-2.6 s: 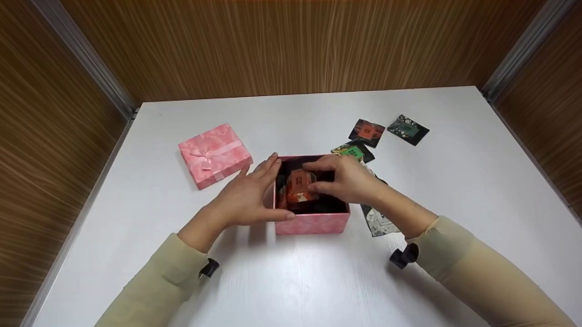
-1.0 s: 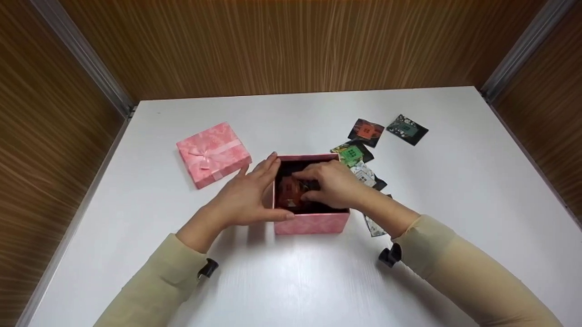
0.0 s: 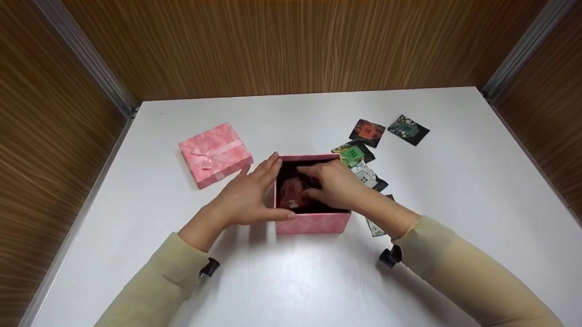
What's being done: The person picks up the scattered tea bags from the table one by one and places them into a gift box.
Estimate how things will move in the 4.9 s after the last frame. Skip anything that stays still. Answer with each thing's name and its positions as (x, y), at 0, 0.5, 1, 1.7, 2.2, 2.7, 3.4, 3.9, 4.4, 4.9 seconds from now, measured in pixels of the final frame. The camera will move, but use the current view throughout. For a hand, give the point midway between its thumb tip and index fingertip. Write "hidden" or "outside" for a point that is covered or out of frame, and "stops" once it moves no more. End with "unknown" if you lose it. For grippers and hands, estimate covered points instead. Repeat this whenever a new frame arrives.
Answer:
right hand: (306, 178) (315, 167) (373, 125) (416, 107) (419, 117) (417, 122) (415, 124) (414, 125) (415, 128) (416, 134)

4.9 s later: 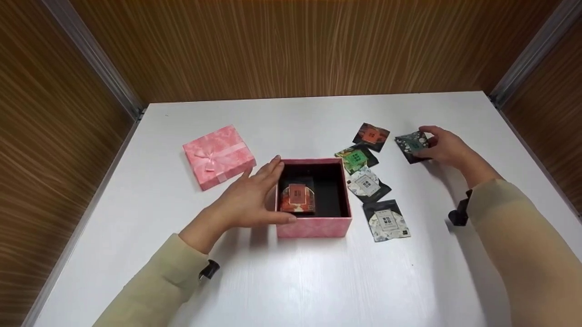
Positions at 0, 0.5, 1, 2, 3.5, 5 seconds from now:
dark green tea bag: (414, 146) (417, 154) (409, 141) (331, 169) (298, 187) (295, 189)
right hand: (420, 138) (421, 148) (419, 134) (347, 164) (308, 185) (310, 186)

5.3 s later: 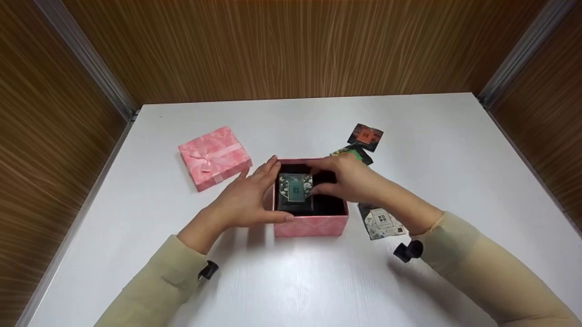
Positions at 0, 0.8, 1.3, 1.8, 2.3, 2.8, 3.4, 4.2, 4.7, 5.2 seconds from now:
white and black tea bag: (382, 222) (382, 222) (382, 222) (382, 220) (382, 219) (384, 218) (386, 215) (389, 210) (392, 203) (389, 190)
right hand: (313, 175) (383, 167) (391, 202) (389, 210) (386, 212) (390, 213) (392, 210) (394, 203) (396, 194) (398, 181)

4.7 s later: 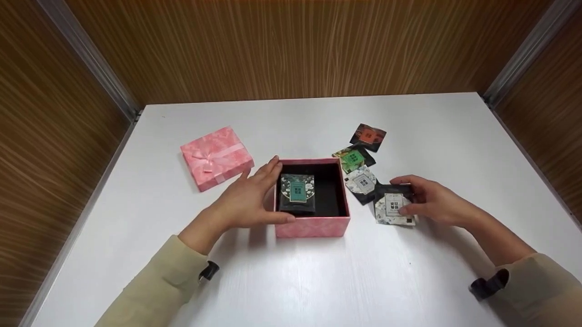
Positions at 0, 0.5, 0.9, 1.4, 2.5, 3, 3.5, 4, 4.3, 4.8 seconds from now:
white and black tea bag: (395, 204) (391, 191) (388, 179) (370, 160) (318, 172) (308, 179) (299, 185) (295, 190) stops
right hand: (398, 195) (400, 182) (399, 178) (383, 161) (329, 170) (319, 176) (308, 180) (303, 187) (306, 192) (313, 182)

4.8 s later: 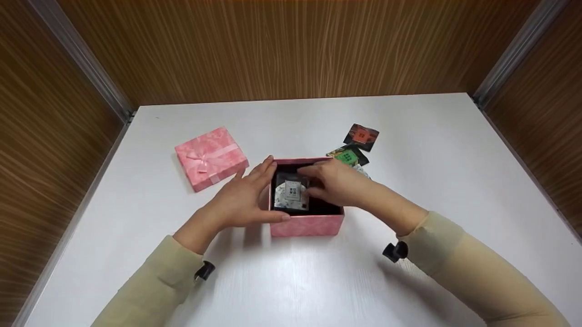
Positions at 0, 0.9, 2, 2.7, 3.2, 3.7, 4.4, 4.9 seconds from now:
white and black tea bag: (360, 179) (360, 179) (358, 182) (358, 182) (358, 181) (366, 189) (356, 156) (305, 174)
right hand: (307, 181) (367, 152) (364, 174) (362, 176) (363, 176) (372, 184) (369, 153) (320, 171)

